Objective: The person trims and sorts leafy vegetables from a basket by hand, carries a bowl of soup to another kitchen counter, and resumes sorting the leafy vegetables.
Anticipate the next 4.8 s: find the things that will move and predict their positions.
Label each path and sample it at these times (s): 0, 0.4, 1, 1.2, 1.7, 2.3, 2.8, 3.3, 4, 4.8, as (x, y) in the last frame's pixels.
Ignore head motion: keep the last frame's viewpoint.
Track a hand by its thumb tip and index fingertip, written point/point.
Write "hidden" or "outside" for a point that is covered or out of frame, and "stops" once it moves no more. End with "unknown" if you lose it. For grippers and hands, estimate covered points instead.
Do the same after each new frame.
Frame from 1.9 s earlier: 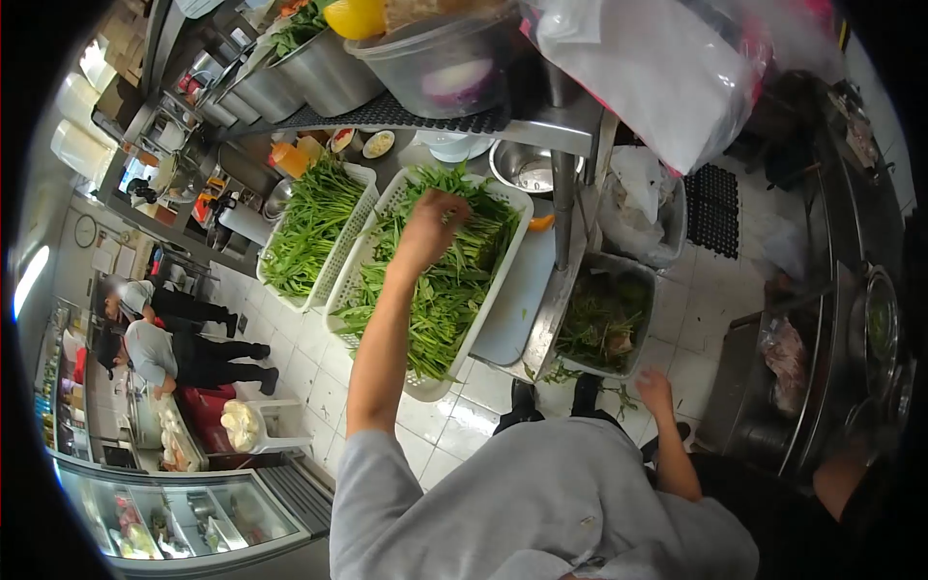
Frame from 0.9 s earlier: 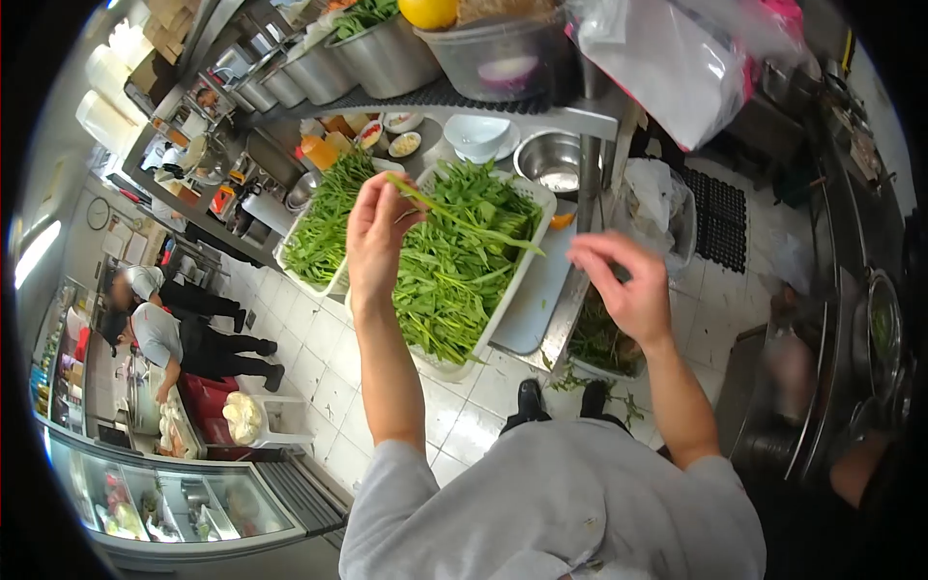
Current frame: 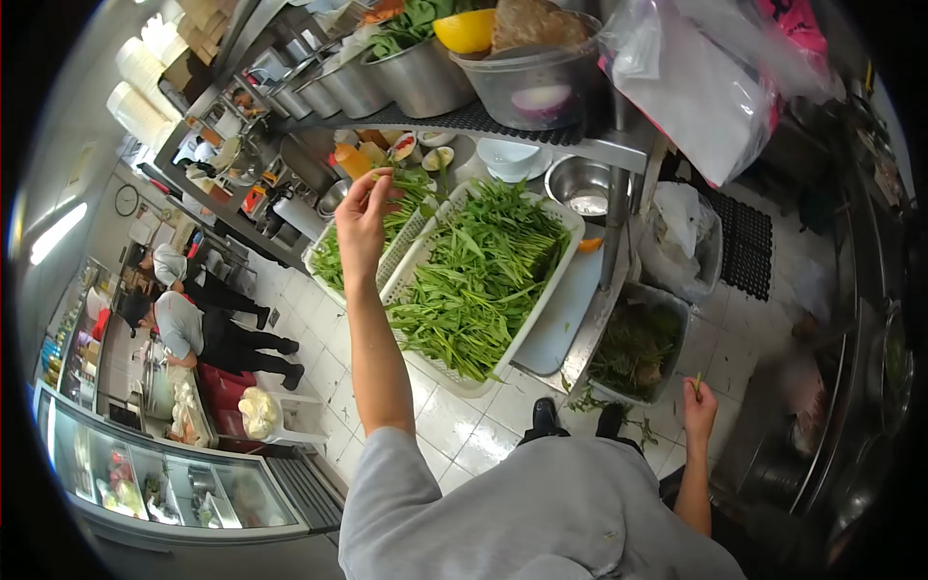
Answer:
bunch of leafy green stalks: hidden hidden hidden hidden hidden (586, 322) (671, 338) (697, 355) (689, 347) (652, 278)
leafy green stalk: (415, 196) (454, 221) (658, 322) hidden hidden hidden hidden hidden hidden hidden
left hand: (384, 179)/(390, 170) (387, 205)/(400, 198) (558, 319)/(563, 302) (498, 340)/(507, 328) (458, 284)/(458, 274) (539, 294)/(539, 282) (502, 295)/(505, 285) (428, 195)/(432, 190) (546, 255)/(553, 242) (470, 212)/(473, 201)
right hand: (687, 385)/(685, 383) (667, 328)/(667, 315) (659, 332)/(674, 314) (657, 384)/(672, 367) (675, 392)/(676, 388) (593, 339)/(587, 326) (690, 345)/(691, 337) (683, 346)/(686, 337) (666, 336)/(665, 331) (615, 263)/(607, 251)

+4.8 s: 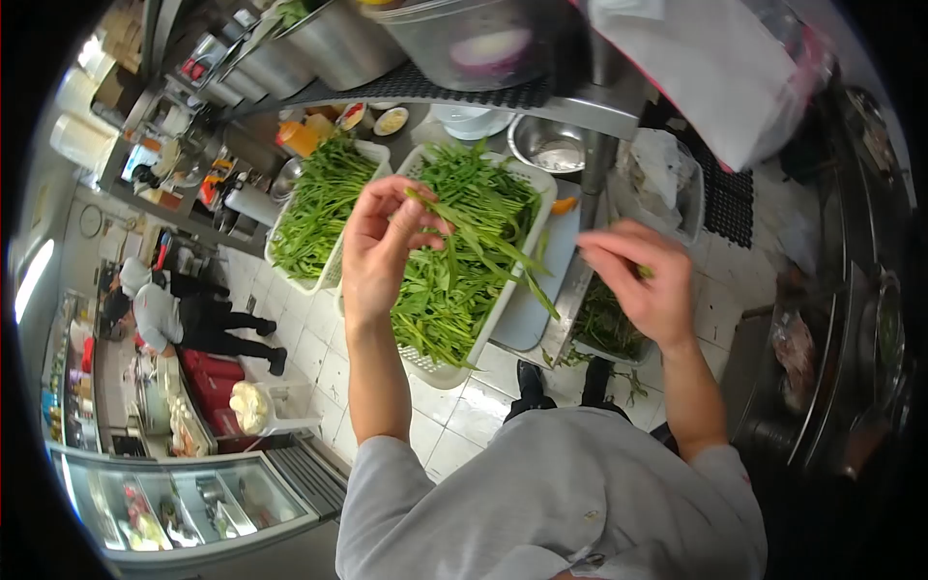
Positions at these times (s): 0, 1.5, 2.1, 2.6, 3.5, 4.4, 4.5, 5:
bunch of leafy green stalks: (642, 271) (682, 335) (690, 357) (681, 342) (682, 327) (643, 319) (630, 326) (583, 275)
leafy green stalk: hidden hidden hidden hidden (346, 187) (304, 231) (332, 223) hidden
left hand: (411, 202)/(414, 186) (623, 317)/(627, 306) (450, 206)/(451, 192) (433, 228)/(443, 209) (279, 184)/(279, 171) (212, 226)/(208, 207) (239, 216)/(235, 197) (431, 284)/(453, 255)
right hand: (596, 252)/(587, 238) (666, 339)/(670, 334) (720, 323)/(707, 306) (693, 308)/(684, 300) (680, 301)/(680, 291) (635, 294)/(632, 287) (610, 287)/(607, 278) (493, 290)/(490, 272)

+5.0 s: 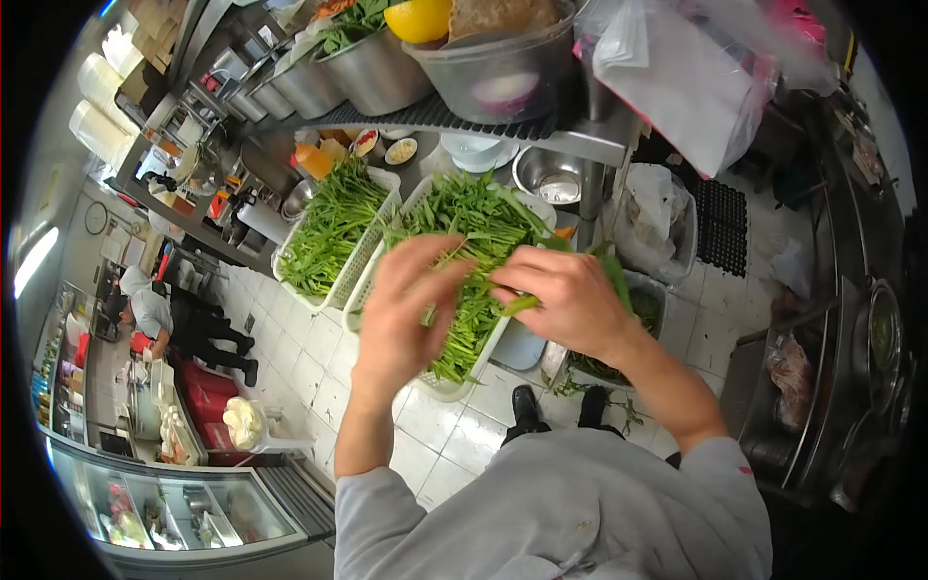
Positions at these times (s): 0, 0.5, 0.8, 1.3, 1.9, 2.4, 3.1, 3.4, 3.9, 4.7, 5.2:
bunch of leafy green stalks: (580, 283) (636, 386) (664, 375) (690, 373) (712, 352) (605, 291) (659, 357) (667, 358) (651, 332) (660, 308) (606, 285)
left hand: (447, 288)/(469, 261) (611, 376)/(608, 369) (651, 356)/(645, 347) (572, 310)/(567, 278) (350, 287)/(345, 282) (517, 310)/(513, 303) (616, 293)/(621, 284) (625, 301)/(625, 285) (609, 316)/(609, 305) (374, 275)/(375, 254) (517, 304)/(521, 287)
right hand: (502, 296)/(499, 279) (619, 374)/(620, 372) (658, 355)/(659, 348) (704, 331)/(703, 328) (720, 312)/(712, 309) (538, 307)/(538, 293) (642, 329)/(644, 322) (664, 325)/(662, 321) (670, 304)/(662, 314) (633, 284)/(628, 265) (551, 300)/(540, 284)

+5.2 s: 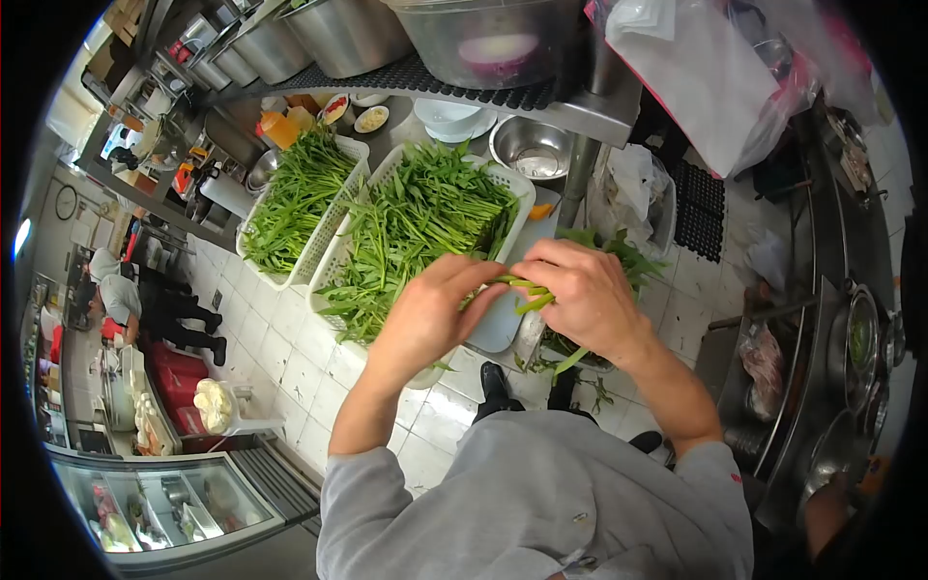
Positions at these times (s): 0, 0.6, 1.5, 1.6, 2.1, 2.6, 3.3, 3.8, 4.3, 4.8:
bunch of leafy green stalks: (594, 275) (634, 327) (654, 349) (655, 351) (657, 350) (628, 304) (539, 268) (602, 302) (646, 356) (664, 332)
left hand: (496, 292)/(500, 273) (603, 328)/(598, 318) (589, 301)/(585, 282) (592, 308)/(586, 265) (436, 218)/(439, 206) (290, 175)/(295, 160) (416, 221)/(431, 206) (545, 313)/(549, 296) (591, 311)/(591, 288) (401, 305)/(392, 300)
right hand: (533, 289)/(522, 271) (610, 327)/(611, 317) (661, 307)/(660, 308) (669, 305)/(665, 312) (672, 303)/(663, 294) (620, 278)/(619, 266) (471, 257)/(472, 241) (560, 312)/(568, 299) (639, 329)/(641, 328) (690, 301)/(676, 302)

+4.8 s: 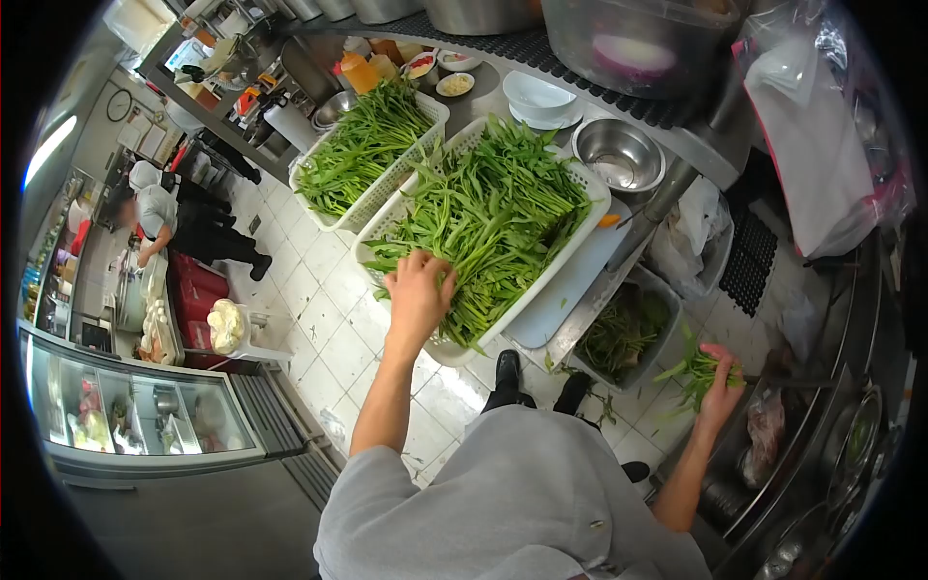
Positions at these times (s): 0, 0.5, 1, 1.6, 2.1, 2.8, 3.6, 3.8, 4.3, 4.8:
bunch of leafy green stalks: (696, 374) (644, 269) (601, 256) (643, 388) (691, 390) (647, 333) (637, 302) (656, 328) (696, 385) (718, 388)
left hand: (452, 278)/(444, 270) (484, 223)/(484, 211) (489, 241)/(496, 226) (617, 365)/(612, 356) (482, 283)/(476, 274) (395, 237)/(393, 223) (540, 310)/(552, 291) (583, 330)/(578, 317) (659, 385)/(654, 369) (622, 296)/(622, 270)
right hand: (728, 352)/(714, 349) (563, 265)/(554, 237) (536, 255)/(526, 231) (619, 372)/(624, 363) (681, 362)/(698, 344) (628, 294)/(630, 273) (583, 313)/(569, 294) (618, 337)/(604, 317) (661, 382)/(668, 373) (719, 357)/(725, 356)

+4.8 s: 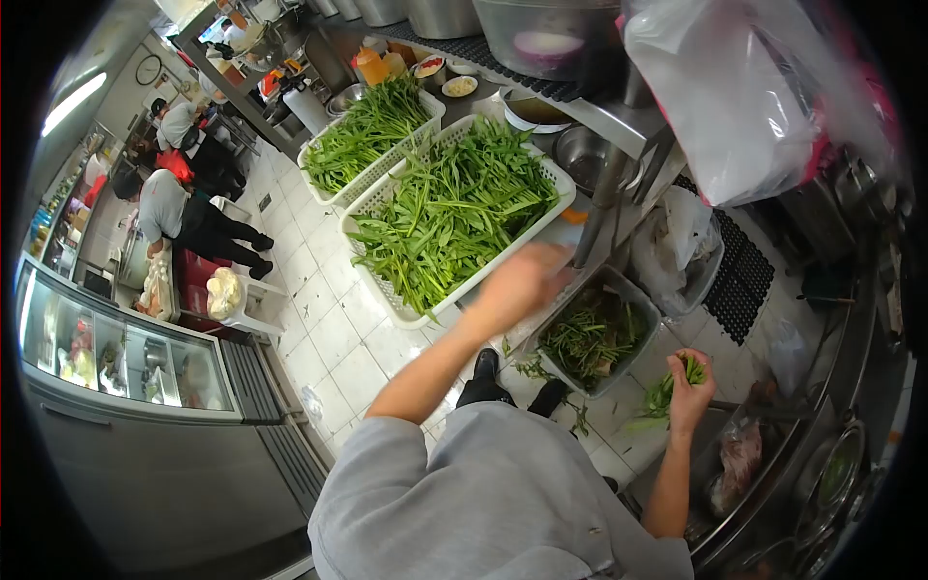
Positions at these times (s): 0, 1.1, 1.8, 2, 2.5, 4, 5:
bunch of leafy green stalks: (670, 389) (650, 326) (662, 376) (679, 388) (684, 389) (415, 207) (436, 289)
left hand: (566, 277)/(568, 252) (568, 318)/(582, 301) (610, 346)/(614, 332) (555, 269)/(560, 252) (433, 158)/(435, 150) (354, 183)/(356, 173) (390, 179)/(396, 170)
right hand: (673, 355)/(680, 356) (603, 318)/(593, 301) (635, 357)/(642, 353) (690, 351)/(691, 346) (709, 357)/(702, 347) (381, 201)/(373, 172) (442, 239)/(451, 238)

